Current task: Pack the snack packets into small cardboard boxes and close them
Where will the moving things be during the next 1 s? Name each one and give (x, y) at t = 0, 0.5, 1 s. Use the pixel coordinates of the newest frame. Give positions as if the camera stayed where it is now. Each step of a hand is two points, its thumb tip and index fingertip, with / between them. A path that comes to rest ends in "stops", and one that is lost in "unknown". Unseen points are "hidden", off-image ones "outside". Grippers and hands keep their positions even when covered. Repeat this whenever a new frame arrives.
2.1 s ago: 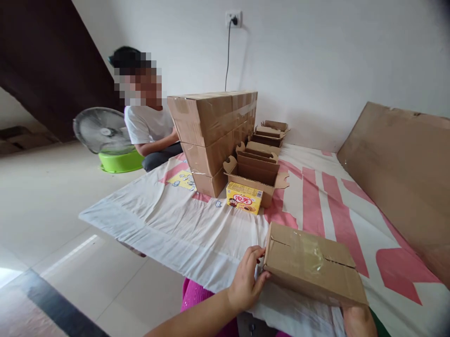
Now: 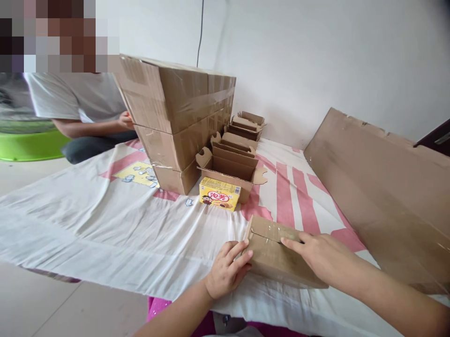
green utility knife: (288, 242) (355, 256) hidden
right hand: (318, 252)/(282, 240) (342, 258)/(321, 244) (326, 268)/(317, 255)

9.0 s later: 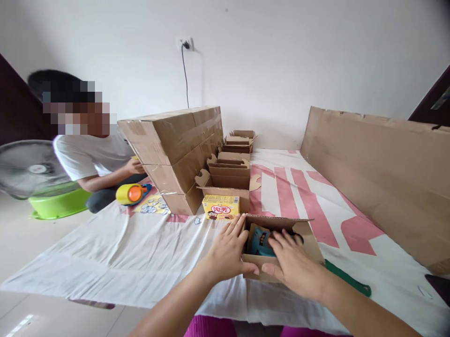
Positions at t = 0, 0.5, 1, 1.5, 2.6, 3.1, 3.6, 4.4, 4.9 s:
small cardboard box: (280, 249) (280, 244) (280, 244) (280, 243) (221, 223) (218, 231) stops
blue snack packet: (263, 242) (274, 242) (274, 242) (271, 244) (295, 264) (288, 259) (328, 238) (282, 257) (251, 256)
left hand: (262, 275)/(249, 236) (261, 274)/(248, 248) (258, 275)/(254, 222) (257, 277)/(249, 222) (187, 252)/(180, 231) (259, 266)/(255, 245) (282, 235)/(278, 207) (250, 262)/(249, 253) unknown
right hand: (262, 263)/(268, 239) (305, 237)/(304, 214) (303, 229)/(304, 217) (292, 254)/(288, 239) (315, 261)/(314, 264) (312, 272)/(324, 251) (343, 243)/(365, 215) unknown

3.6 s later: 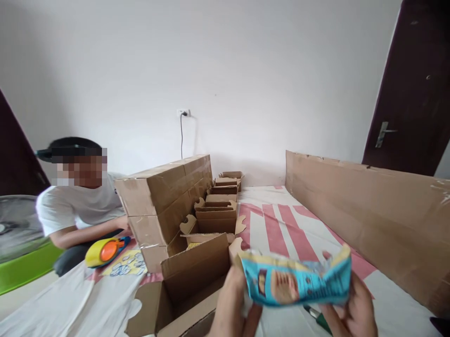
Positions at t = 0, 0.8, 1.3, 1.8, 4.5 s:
blue snack packet: (295, 279) (268, 314) (237, 320) (210, 324) hidden
left hand: (258, 282)/(254, 251) (233, 328)/(233, 316) unknown

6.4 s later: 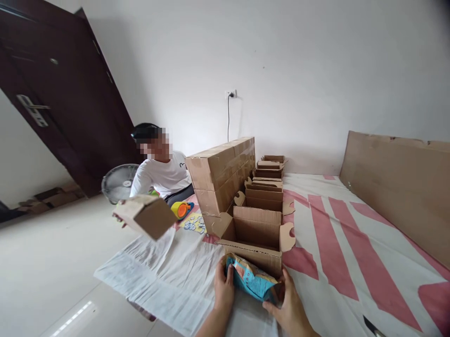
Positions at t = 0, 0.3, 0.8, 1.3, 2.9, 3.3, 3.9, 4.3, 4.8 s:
green utility knife: (369, 323) (369, 323) (369, 323) (369, 323) (369, 323) (369, 323) outside outside (374, 306)
blue snack packet: (252, 279) (254, 275) (253, 273) (253, 270) stops
small taped cardboard box: (146, 216) (146, 216) (146, 216) (146, 216) (171, 286) (261, 319) (325, 333) outside outside
left hand: (232, 262)/(230, 258) (233, 263)/(231, 267) (231, 274)/(227, 261) (233, 267)/(229, 257) (132, 316)/(125, 280) outside/(210, 291) outside/(273, 316) (265, 335)/(270, 313) (262, 333)/(273, 323)
right hand: (270, 297)/(281, 269) (277, 287)/(284, 268) (275, 289)/(284, 267) (274, 284)/(283, 269) outside/(214, 279) outside/(313, 321) outside outside (374, 316)/(352, 284)

